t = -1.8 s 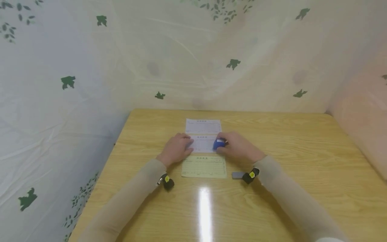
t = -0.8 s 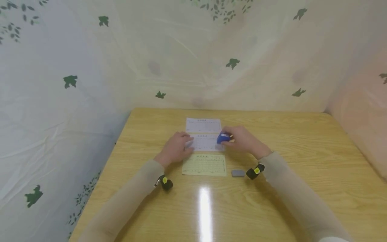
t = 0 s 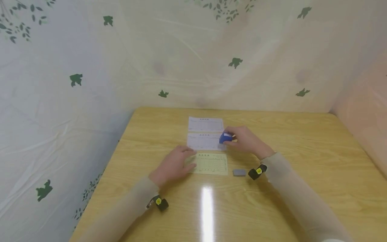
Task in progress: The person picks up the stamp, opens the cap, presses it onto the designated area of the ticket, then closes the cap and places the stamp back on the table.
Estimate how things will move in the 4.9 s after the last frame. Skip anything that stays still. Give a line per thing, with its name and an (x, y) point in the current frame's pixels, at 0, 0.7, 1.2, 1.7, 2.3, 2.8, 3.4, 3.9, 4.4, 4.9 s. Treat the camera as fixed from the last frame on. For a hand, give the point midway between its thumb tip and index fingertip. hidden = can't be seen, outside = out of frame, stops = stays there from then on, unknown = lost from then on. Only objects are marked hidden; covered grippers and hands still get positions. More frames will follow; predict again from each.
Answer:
blue stamp: (226, 138) (226, 139) (225, 141) (222, 146) (222, 161) (222, 167) stops
right hand: (224, 140) (224, 140) (224, 143) (221, 150) (219, 163) (218, 170) (218, 172) stops

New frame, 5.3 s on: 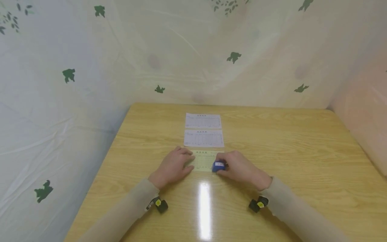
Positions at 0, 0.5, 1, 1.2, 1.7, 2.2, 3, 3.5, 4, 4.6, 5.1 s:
blue stamp: (218, 167) (219, 166) (219, 167) (219, 167) (219, 164) (221, 161) (235, 155) (247, 148) (253, 143) (259, 142) (262, 142)
left hand: (195, 163) (195, 163) (195, 163) (195, 163) (195, 163) (195, 163) (198, 161) (214, 161) (238, 170) (241, 172) (239, 165)
right hand: (216, 170) (216, 171) (216, 170) (216, 171) (215, 169) (218, 165) (233, 158) (243, 149) (249, 145) (255, 145) (258, 144)

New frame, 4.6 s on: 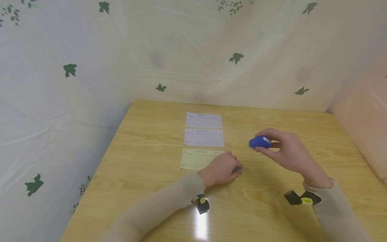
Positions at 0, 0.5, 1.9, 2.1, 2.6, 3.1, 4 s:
blue stamp: (260, 143) (263, 142) (255, 146) (254, 147) (251, 149) (249, 149) (248, 151)
gray stamp cap: (238, 170) (235, 166) (236, 152) stops
left hand: (241, 172) (239, 165) (237, 153) (237, 153) (239, 153) stops
right hand: (256, 145) (259, 144) (252, 148) (250, 149) (248, 151) (246, 152) (245, 154)

